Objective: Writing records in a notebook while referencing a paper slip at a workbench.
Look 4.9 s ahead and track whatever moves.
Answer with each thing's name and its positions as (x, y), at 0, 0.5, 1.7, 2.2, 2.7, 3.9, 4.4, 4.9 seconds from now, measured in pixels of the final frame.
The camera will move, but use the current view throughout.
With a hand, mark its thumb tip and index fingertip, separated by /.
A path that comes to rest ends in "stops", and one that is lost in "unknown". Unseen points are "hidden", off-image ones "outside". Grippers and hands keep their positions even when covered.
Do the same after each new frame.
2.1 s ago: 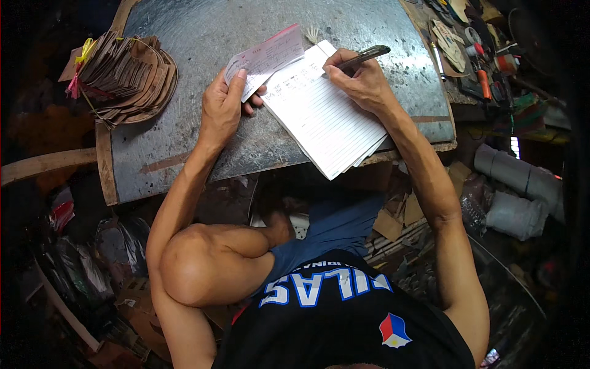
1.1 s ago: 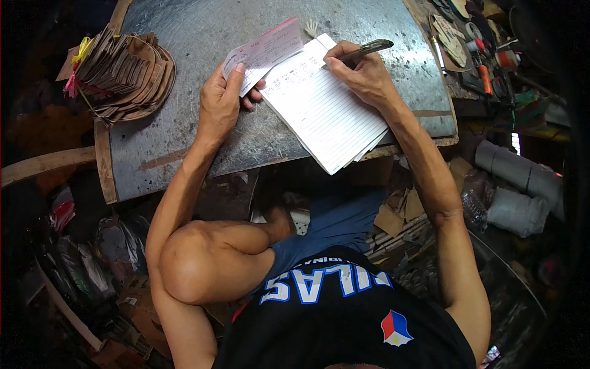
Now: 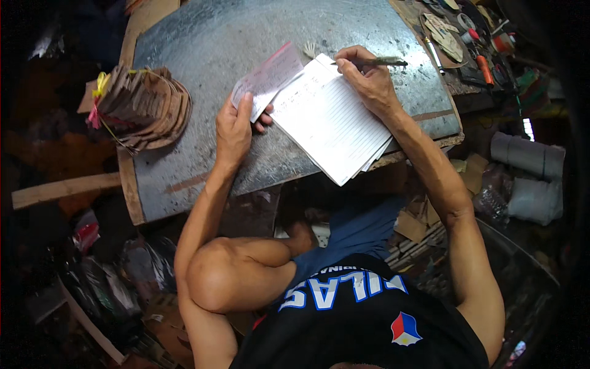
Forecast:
lined notebook: (332, 120) (332, 120) (327, 125) (317, 130) (300, 125) (262, 99) (268, 58) (262, 53)
pink-edged paper slip: (268, 79) (262, 77) (255, 74) (256, 72) (215, 68) (180, 35) (184, 44) (202, 58)
black pen: (371, 62) (404, 92) (369, 84) (363, 83) (354, 91) (340, 113) (339, 51) (327, 37)
left hand: (249, 95)/(261, 92) (244, 93)/(260, 95) (238, 91)/(253, 85) (238, 88)/(255, 85) (212, 89)/(224, 77) (175, 67)/(189, 55) (180, 70)/(193, 61) (201, 64)/(212, 59)
right hand: (339, 65)/(335, 63) (387, 76)/(382, 64) (354, 80)/(351, 73) (336, 80)/(329, 76) (327, 82)/(316, 65) (300, 93)/(291, 82) (306, 36)/(297, 36) (291, 28)/(281, 28)

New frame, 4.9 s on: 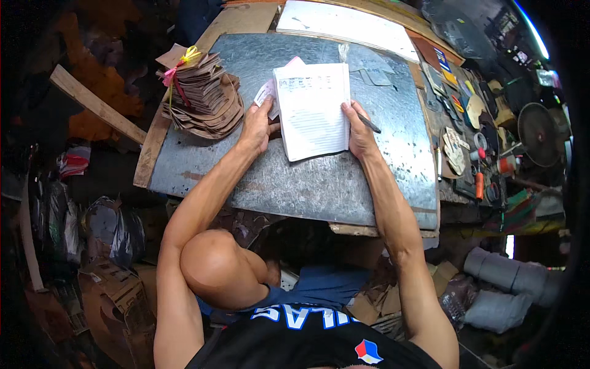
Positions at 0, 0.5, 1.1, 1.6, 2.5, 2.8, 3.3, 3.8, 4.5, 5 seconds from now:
pink-edged paper slip: (270, 89) (268, 102) stops
left hand: (268, 94)/(275, 94) (268, 107)/(276, 101) (280, 113)/(284, 108) stops

